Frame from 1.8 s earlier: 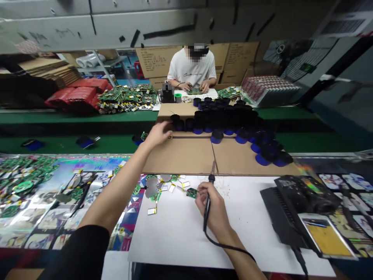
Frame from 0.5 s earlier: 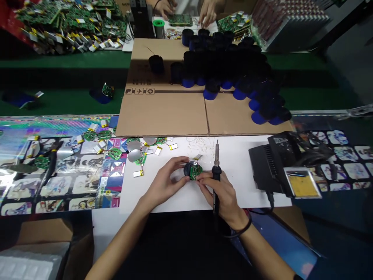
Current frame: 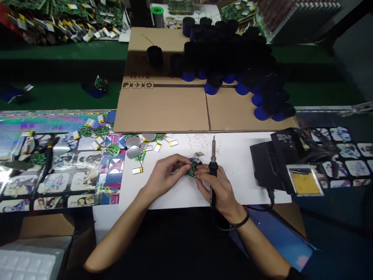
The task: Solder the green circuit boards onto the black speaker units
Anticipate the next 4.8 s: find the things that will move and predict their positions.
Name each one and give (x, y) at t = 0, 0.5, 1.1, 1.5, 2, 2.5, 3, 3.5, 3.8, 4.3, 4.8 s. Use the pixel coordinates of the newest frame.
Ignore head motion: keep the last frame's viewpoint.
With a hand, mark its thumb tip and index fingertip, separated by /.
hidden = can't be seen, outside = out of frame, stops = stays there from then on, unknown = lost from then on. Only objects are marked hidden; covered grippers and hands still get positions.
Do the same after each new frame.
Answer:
black soldering iron: (213, 177) (220, 163) (218, 163) (224, 167) (241, 171) (227, 185) (226, 184) (226, 183) (243, 183) (219, 174) (219, 171)
left hand: (190, 165)/(191, 165) (192, 169)/(190, 170) (193, 166)/(192, 169) (190, 171)/(191, 173) (189, 172)/(192, 176) (189, 171)/(191, 176) (189, 171)/(192, 175) (189, 171)/(191, 175) (190, 171)/(191, 176) (191, 173)/(192, 174) (193, 175)/(196, 174)
right hand: (199, 180)/(195, 178) (199, 168)/(207, 163) (196, 167)/(206, 165) (207, 172)/(209, 165) (238, 169)/(238, 165) (221, 184)/(222, 181) (220, 182)/(221, 181) (220, 181)/(221, 180) (238, 179)/(241, 177) (199, 183)/(205, 176) (201, 177)/(204, 170)

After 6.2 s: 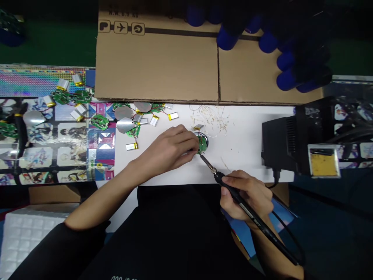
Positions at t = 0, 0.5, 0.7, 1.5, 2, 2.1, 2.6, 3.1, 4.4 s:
black soldering iron: (228, 187) (243, 189) (252, 182) (235, 151) (216, 149) (216, 150) (215, 149) (217, 137) (272, 133)
black and blue speaker unit: (202, 142) (201, 142) (202, 141) (176, 140) (41, 17) (48, 21) outside stops
round green circuit board with battery: (202, 144) (201, 144) (202, 144) (172, 136) (29, 3) (39, 8) outside stops
black and blue speaker unit: hidden hidden hidden outside outside outside outside outside (186, 156)
left hand: (198, 150)/(199, 152) (198, 150)/(199, 151) (199, 150)/(198, 152) (169, 148)/(162, 142) (71, 35)/(43, 35) (76, 40)/(47, 32) (161, 5)/outside outside (206, 129)/(198, 126)
right hand: (221, 184)/(222, 180) (239, 186)/(241, 181) (245, 179)/(252, 173) (228, 150)/(233, 144) (213, 153)/(212, 145) (213, 153)/(212, 145) (213, 153)/(212, 146) (204, 142)/(203, 126) (230, 140)/(247, 132)

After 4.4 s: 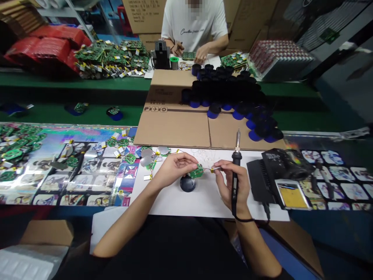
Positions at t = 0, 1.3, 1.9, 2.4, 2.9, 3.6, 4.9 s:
black soldering iron: (236, 169) (215, 187) (219, 184) (217, 177) (221, 178) (218, 178) (227, 197)
black and blue speaker unit: (188, 183) (196, 181) (199, 180) stops
round green circuit board with battery: (196, 171) (198, 183) (200, 183) (198, 185) (199, 184) stops
left hand: (199, 165)/(196, 164) (196, 191)/(197, 173) (198, 181)/(198, 180) (198, 181)/(199, 181) (199, 179)/(198, 179) (200, 183)/(198, 182) (193, 185)/(196, 187)
right hand: (216, 173)/(221, 168) (202, 192)/(202, 182) (203, 190)/(205, 181) (201, 181)/(207, 176) (204, 182)/(209, 176) (201, 182)/(207, 175) (222, 196)/(224, 194)

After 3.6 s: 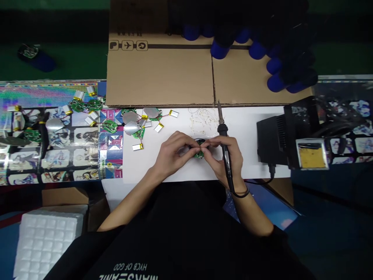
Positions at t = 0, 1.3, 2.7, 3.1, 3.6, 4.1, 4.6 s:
black soldering iron: (224, 142) (235, 164) (226, 157) (225, 148) (248, 166) (233, 183) (232, 182)
round green circuit board with battery: (199, 152) (200, 149) (200, 150) (203, 147) stops
left hand: (201, 150)/(199, 149) (192, 152)/(196, 155) (195, 152)/(197, 155) (200, 154)/(203, 153) (202, 151)/(201, 154) stops
right hand: (203, 148)/(210, 140) (229, 163)/(232, 160) (208, 163)/(213, 152) (207, 156)/(210, 145) (245, 174)/(250, 161) (227, 179)/(228, 174) (226, 178)/(226, 175)

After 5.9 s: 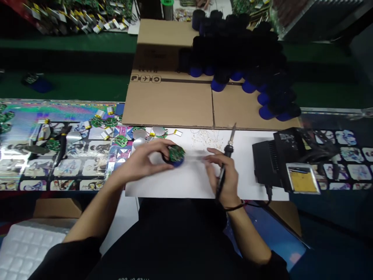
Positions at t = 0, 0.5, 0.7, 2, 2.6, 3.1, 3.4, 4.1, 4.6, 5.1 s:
black soldering iron: (226, 161) (172, 140) (189, 147) (221, 158) (215, 160) (210, 165) (216, 158) (215, 156) (214, 156) (217, 160)
black and blue speaker unit: (175, 156) (92, 72) (92, 73) (92, 85) stops
round green circuit board with battery: (176, 153) (90, 64) (90, 65) (89, 79) stops
black and blue speaker unit: (220, 81) (220, 81) (220, 81) (190, 160) (196, 157) (194, 159) stops
round green circuit board with battery: hidden hidden (172, 138) (202, 163) (197, 160) (193, 163) stops
left hand: (173, 165)/(167, 158) (117, 81)/(107, 86) (130, 62)/(118, 65) (194, 172)/(192, 151) (189, 160)/(192, 159) (191, 156)/(190, 158) (193, 159)/(192, 161) (192, 157)/(189, 158) (193, 158)/(189, 160) (192, 161)/(190, 161)
right hand: (207, 164)/(210, 157) (170, 148)/(160, 140) (183, 154)/(176, 146) (210, 165)/(208, 160) (197, 165)/(198, 158) (194, 170)/(196, 166) (198, 163)/(203, 159) (196, 158)/(205, 156) (195, 160)/(204, 157) (199, 164)/(203, 161)

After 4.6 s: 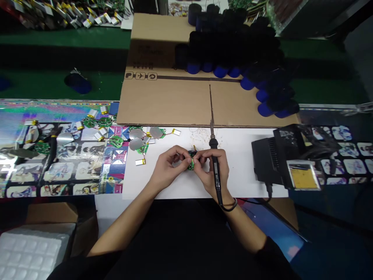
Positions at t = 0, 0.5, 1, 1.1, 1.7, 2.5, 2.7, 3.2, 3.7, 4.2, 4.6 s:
black soldering iron: (214, 156) (217, 159) (215, 159) (215, 160) (231, 165) (227, 174) (226, 173) (225, 173) (224, 173) (239, 166) (230, 178)
left hand: (193, 158)/(188, 160) (191, 161)/(189, 161) (193, 163)/(191, 162) (192, 163)/(192, 162) (187, 166)/(189, 169) stops
right hand: (194, 160)/(204, 156) (199, 164)/(203, 161) (197, 163)/(202, 160) (196, 163)/(201, 160) (230, 168)/(230, 157) (220, 175)/(224, 172) (219, 174)/(222, 172) (218, 173)/(221, 171) (217, 172)/(221, 173) (236, 167)/(241, 161) (223, 175)/(230, 172)

